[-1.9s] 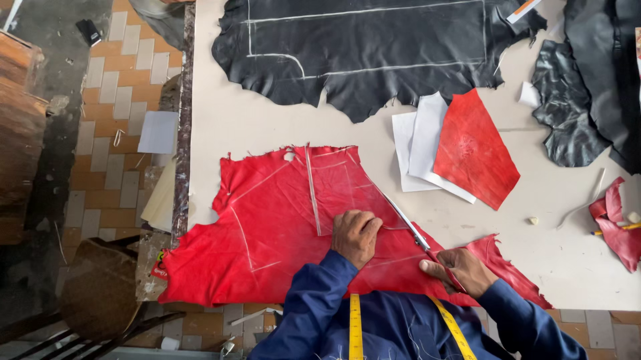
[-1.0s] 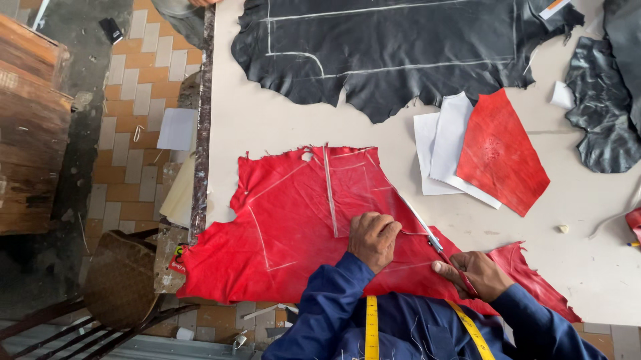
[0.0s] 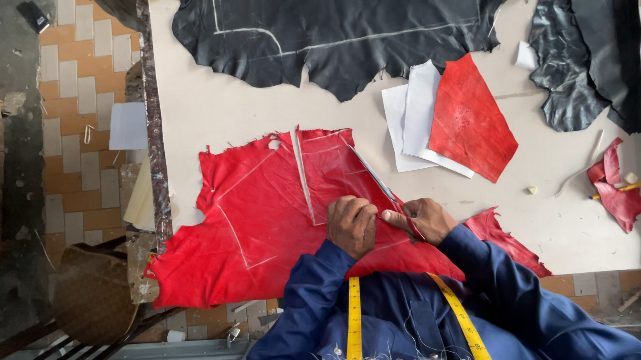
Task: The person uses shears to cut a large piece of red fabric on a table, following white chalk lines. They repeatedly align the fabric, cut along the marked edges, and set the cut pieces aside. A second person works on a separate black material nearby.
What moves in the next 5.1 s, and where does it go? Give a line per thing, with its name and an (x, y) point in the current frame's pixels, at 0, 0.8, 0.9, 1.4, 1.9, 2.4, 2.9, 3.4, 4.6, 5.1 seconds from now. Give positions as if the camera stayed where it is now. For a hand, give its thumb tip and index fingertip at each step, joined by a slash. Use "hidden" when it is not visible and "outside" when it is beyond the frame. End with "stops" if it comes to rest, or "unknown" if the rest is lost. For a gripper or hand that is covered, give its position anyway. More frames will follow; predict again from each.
red-handled shears: (391, 197) (375, 184) (373, 182) (420, 210) (399, 221) (372, 213) (356, 202) (494, 174) (500, 254) (500, 254)
large red leather hide: (295, 225) (293, 230) (294, 232) (330, 258) (330, 258) (330, 258) (330, 258) (324, 262) (326, 265) (324, 273)
kite-shaped red suede piece: hidden hidden hidden (319, 189) (313, 192) (308, 192) (307, 194) (324, 199) (287, 205) (306, 212)
left hand: (375, 213)/(375, 207) (375, 216)/(376, 208) (374, 217)/(375, 208) (347, 220)/(336, 218) (343, 196)/(344, 195) (342, 197)/(342, 196) (342, 200)/(340, 198) (319, 199)/(292, 174) (285, 249)/(272, 221) (237, 233)/(234, 221)
right hand: (387, 215)/(417, 232) (370, 199)/(397, 219) (367, 196)/(392, 216) (421, 217)/(435, 236) (404, 233)/(427, 250) (380, 231)/(411, 244) (365, 220)/(396, 236) (483, 203)/(494, 209) (339, 220)/(328, 218) (308, 230)/(311, 213)

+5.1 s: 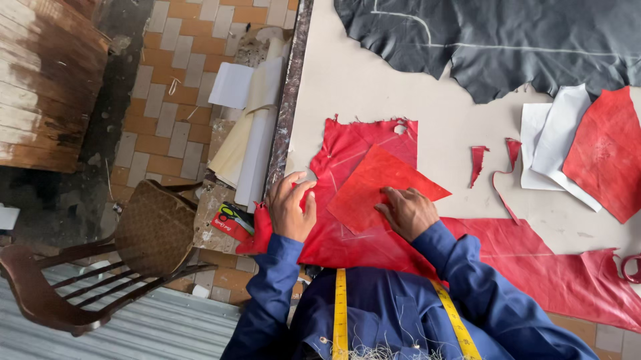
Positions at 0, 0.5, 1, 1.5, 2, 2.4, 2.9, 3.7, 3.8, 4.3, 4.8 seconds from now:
red-handled shears: (631, 268) (631, 268) (631, 268) (631, 268) (631, 268) (631, 268) (631, 268) hidden hidden hidden outside
large red leather hide: (386, 248) (374, 250) (368, 245) (397, 251) stops
kite-shaped red suede piece: (381, 187) (362, 189) (349, 177) (355, 184) (378, 195) (375, 185) (369, 185) stops
left hand: (312, 193)/(313, 180) (309, 181)/(300, 169) (298, 172)/(281, 172) (368, 208)/(363, 174) (394, 218)/(393, 180) (392, 209)/(387, 172) (393, 210)/(390, 174) (390, 208)/(386, 175) (388, 208)/(385, 175) (388, 207)/(384, 173) (382, 209)/(376, 177)
right hand: (376, 205)/(382, 189) (379, 213)/(377, 198) (365, 209)/(366, 174) (385, 207)/(394, 174) (414, 235)/(416, 217) (418, 228)/(417, 211) (422, 234)/(419, 222) (423, 234)/(420, 220) (422, 232)/(419, 218) (422, 230)/(418, 215) (612, 229)/(624, 222)

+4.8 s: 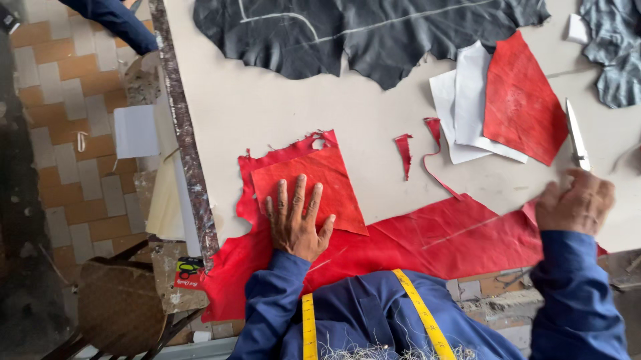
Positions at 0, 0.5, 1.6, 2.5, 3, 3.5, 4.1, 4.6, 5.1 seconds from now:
red-handled shears: (581, 155) (590, 153) (381, 137) (361, 143) (351, 148) (336, 156) (323, 160) (302, 163) (430, 171)
right hand: (554, 189)/(565, 180) (571, 192)/(583, 192) (408, 154)/(428, 144) (385, 164)/(409, 142) (376, 169)/(397, 144) (354, 176)/(381, 152) (343, 180)/(365, 159) (330, 182)/(351, 154) (454, 200)/(472, 197)

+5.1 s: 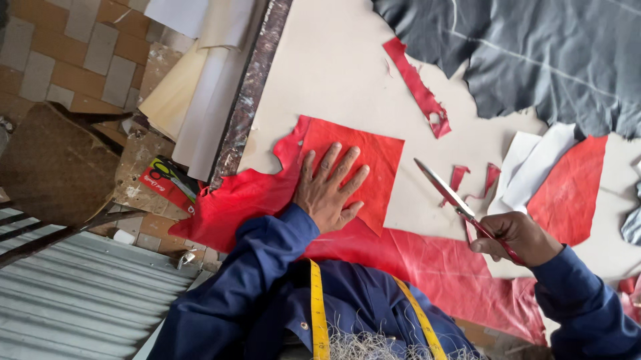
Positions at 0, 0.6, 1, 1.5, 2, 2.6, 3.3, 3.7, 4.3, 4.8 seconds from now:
red-handled shears: (464, 211) (459, 223) (438, 190) (437, 194) (418, 188) (406, 193) (442, 216) (425, 269) (408, 260) (403, 248)
left hand: (360, 203)/(365, 165) (359, 211)/(370, 175) (356, 211)/(366, 174) (360, 211)/(369, 171) (361, 212)/(370, 172) (360, 212)/(372, 171) (361, 209)/(371, 172) (362, 200)/(373, 163) (363, 197)/(375, 160) (342, 176)/(372, 156)
right hand: (475, 248)/(487, 252) (489, 254)/(493, 225) (491, 200)/(472, 171) (481, 207)/(463, 170) (464, 187)/(448, 163) (442, 171)/(433, 161) (470, 227)/(454, 197) (433, 304)/(458, 296) (414, 291)/(432, 301) (410, 279)/(433, 287)

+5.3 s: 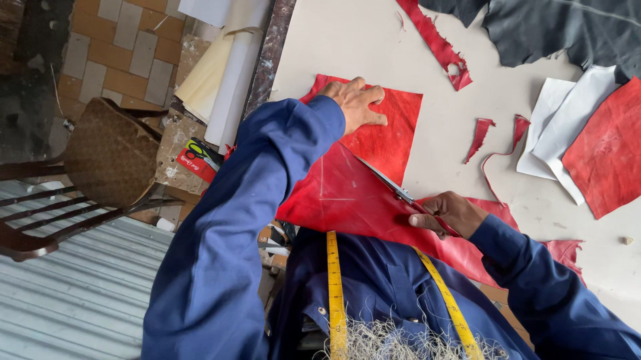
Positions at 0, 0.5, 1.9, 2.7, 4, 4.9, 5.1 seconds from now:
red-handled shears: (403, 195) (384, 184) (343, 176) (366, 200) (360, 148) (475, 196) (472, 195)
kite-shaped red suede piece: (381, 125) (381, 125) (381, 125) (381, 125) (381, 125) (348, 116) (352, 113)
small flared red scrap: hidden hidden hidden (364, 93) (354, 98) (273, 74) (273, 74)
left hand: (349, 115)/(382, 122) (370, 125)/(376, 118) (379, 120)/(385, 111) (348, 117)/(354, 112) (345, 116)/(348, 111) (339, 83)/(344, 71) (345, 85)/(353, 71)
right hand: (412, 222)/(440, 230) (391, 209)/(414, 221) (340, 207)/(373, 201) (377, 212)/(370, 245) (355, 169)/(353, 195) (451, 216)/(462, 232) (449, 213)/(458, 232)

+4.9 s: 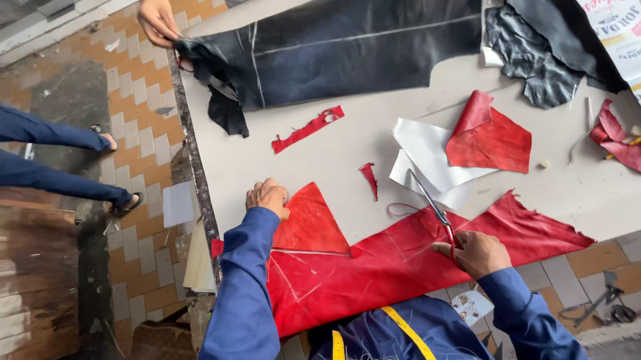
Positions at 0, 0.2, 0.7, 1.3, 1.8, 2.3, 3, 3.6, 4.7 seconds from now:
red-handled shears: (443, 218) (438, 219) (443, 211) (447, 211) (453, 214) (453, 212) (432, 172) (409, 56) (418, 256)
kite-shaped red suede piece: (306, 225) (302, 223) (301, 198) (308, 206) (310, 210) (310, 214) (302, 201) stops
kite-shaped red leather piece: hidden hidden (304, 200) (314, 201) (318, 206) hidden hidden hidden hidden
left hand: (283, 210)/(282, 201) (283, 211)/(284, 199) (288, 211)/(281, 198) (321, 238)/(302, 222) (338, 242)/(321, 214) (338, 244)/(324, 213) (329, 233)/(313, 203) (328, 237)/(314, 207) (340, 237)/(326, 206)
right hand: (435, 247)/(462, 254) (430, 246)/(457, 256) (434, 237)/(462, 247) (437, 236)/(467, 250) (444, 242)/(475, 255) (445, 240)/(479, 255) (427, 193)/(435, 206) (398, 58)/(409, 73) (427, 277)/(439, 290)

